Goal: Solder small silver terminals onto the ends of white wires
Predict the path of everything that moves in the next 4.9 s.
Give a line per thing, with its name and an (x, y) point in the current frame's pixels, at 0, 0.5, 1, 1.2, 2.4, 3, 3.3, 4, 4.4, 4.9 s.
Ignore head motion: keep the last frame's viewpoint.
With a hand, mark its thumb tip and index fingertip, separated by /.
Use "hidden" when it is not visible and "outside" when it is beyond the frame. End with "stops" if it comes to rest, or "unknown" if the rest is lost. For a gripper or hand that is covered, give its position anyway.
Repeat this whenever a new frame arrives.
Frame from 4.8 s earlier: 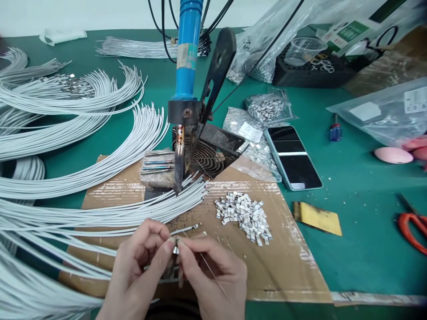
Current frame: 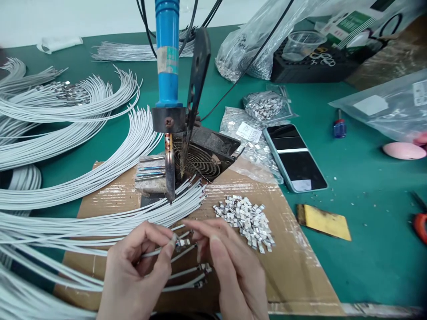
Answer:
thin solder wire: (224, 272) (215, 263) (212, 255) (213, 253) (214, 249) (217, 242) stops
white wire: (150, 254) (146, 236) (145, 230) (146, 229) (148, 228) (146, 222) stops
small silver terminal: (183, 242) (175, 222) (173, 214) (174, 213) (175, 209) (173, 205) stops
left hand: (176, 244)/(173, 255) (168, 223)/(166, 234) (167, 217)/(166, 226) (168, 218)/(166, 226) (165, 215)/(165, 224) (164, 207)/(164, 217) stops
right hand: (209, 232)/(185, 222) (203, 230)/(203, 251) (193, 224)/(193, 244) (194, 223)/(194, 243) (189, 219)/(193, 239) (189, 212)/(194, 232) (190, 211)/(193, 229) (188, 212)/(191, 229) stops

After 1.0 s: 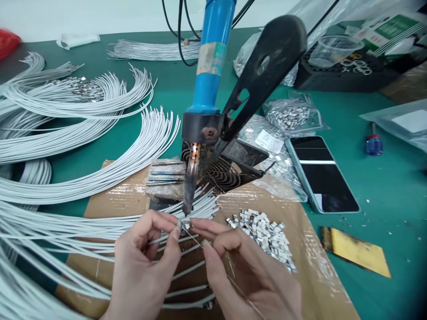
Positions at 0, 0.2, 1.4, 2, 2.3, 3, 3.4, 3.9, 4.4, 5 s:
thin solder wire: (232, 281) (234, 280) (235, 275) (239, 268) (241, 268) (241, 270) stops
white wire: (155, 241) (156, 240) (158, 239) (157, 233) stops
small silver terminal: (186, 227) (187, 225) (188, 221) (188, 217) stops
left hand: (180, 229)/(178, 239) (180, 229)/(178, 239) (177, 226)/(177, 237) (177, 218)/(176, 229) (178, 215)/(178, 227) (177, 216)/(177, 229) (177, 215)/(177, 226) (178, 218)/(177, 228) stops
right hand: (208, 241)/(209, 264) (209, 239)/(210, 264) (204, 234)/(210, 259) (206, 227)/(211, 251) (207, 226)/(210, 248) (204, 227)/(209, 248) (204, 228)/(207, 249) (204, 227)/(207, 251) (202, 225)/(206, 249) (201, 226)/(205, 247)

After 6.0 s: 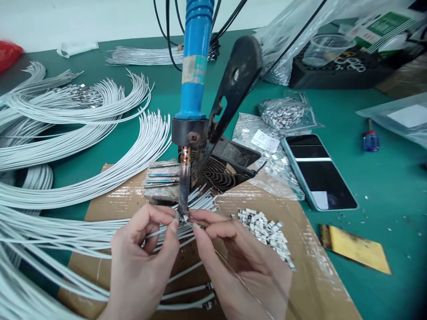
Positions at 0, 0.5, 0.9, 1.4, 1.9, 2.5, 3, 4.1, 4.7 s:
thin solder wire: (234, 272) (233, 273) (231, 271) (231, 273) (231, 277) (236, 290) (240, 301) (369, 316) (343, 306)
white wire: (153, 234) (152, 234) (153, 234) (153, 235) (152, 234) (156, 246) (158, 277) (170, 269) (163, 310)
small silver terminal: (185, 218) (184, 218) (185, 218) (186, 219) (184, 220) (189, 228) (188, 256) (202, 267) hidden
bunch of white wires with terminals: (65, 276) (65, 276) (65, 276) (65, 276) (65, 276) (65, 276) (65, 276) (72, 283) (60, 304)
left hand: (177, 221)/(175, 231) (173, 221)/(172, 230) (177, 222)/(175, 232) (175, 221)/(174, 231) (173, 223)/(173, 232) (179, 232)/(177, 243) (176, 261)/(177, 268) (153, 249)/(161, 249) (139, 272)/(135, 276)
right hand: (196, 226)/(199, 245) (195, 228)/(196, 244) (195, 228)/(197, 244) (196, 227)/(196, 243) (194, 228)/(194, 244) (216, 226)/(217, 236) (199, 243)/(200, 273) (382, 276)/(294, 261) (347, 269)/(280, 259)

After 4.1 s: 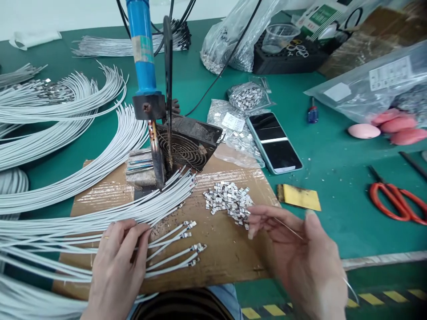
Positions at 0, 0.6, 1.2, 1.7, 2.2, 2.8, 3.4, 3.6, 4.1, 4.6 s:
thin solder wire: (297, 234) (282, 232) (279, 248) (253, 248) (250, 246) (223, 251) (219, 247) (222, 248) (221, 253) (221, 258)
white wire: (159, 242) (156, 277) hidden hidden hidden hidden hidden hidden hidden hidden
white wire: hidden (156, 257) (147, 272) (173, 280) (158, 240) (154, 245) stops
small silver terminal: hidden hidden hidden (212, 208) (208, 212) (179, 239) (179, 244) (181, 248) (178, 243) (177, 241)
bunch of white wires with terminals: (63, 267) (54, 288) (60, 284) (63, 290) stops
left hand: (142, 229)/(149, 228) (131, 252)/(128, 255) (138, 271)/(140, 272) (177, 273)/(186, 279) (175, 228)/(174, 235) (175, 227)/(168, 245) (176, 232)/(170, 246) (174, 235)/(168, 253) (170, 233)/(168, 247) (165, 236)/(170, 246)
right hand: (304, 205)/(252, 211) (283, 206)/(243, 213) (236, 216)/(228, 220) (219, 210)/(214, 210) (209, 214)/(205, 210) (177, 231)/(171, 230) (176, 233)/(170, 234) (176, 244)/(175, 244) (175, 234)/(171, 243) (174, 236)/(171, 243)

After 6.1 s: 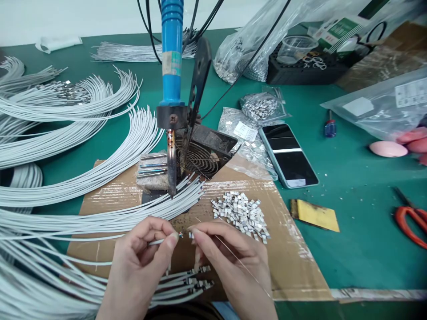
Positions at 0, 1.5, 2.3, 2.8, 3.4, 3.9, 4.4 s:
thin solder wire: (237, 258) (233, 257) (216, 245) (211, 237) stops
white wire: (155, 243) (159, 244) (150, 224) (149, 218) (149, 214) stops
small silver terminal: (191, 236) (184, 242) (176, 213) (175, 201) stops
left hand: (185, 236)/(174, 241) (180, 238)/(179, 248) (166, 214)/(167, 223) (163, 208)/(166, 215) (162, 203)/(165, 209) stops
right hand: (192, 229)/(187, 231) (187, 235)/(180, 230) (198, 216)/(198, 233) (189, 211)/(192, 228) (189, 207)/(193, 222) stops

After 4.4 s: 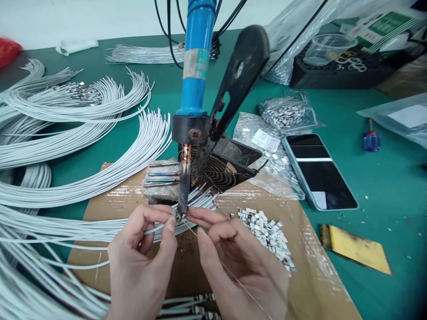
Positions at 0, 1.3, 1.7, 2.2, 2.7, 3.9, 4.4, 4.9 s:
right hand: (200, 229)/(204, 252) (199, 226)/(202, 252) (199, 227)/(200, 248) (198, 227)/(199, 248) (199, 226)/(200, 246) (198, 225)/(197, 244) (197, 226)/(195, 241) (198, 226)/(197, 244)

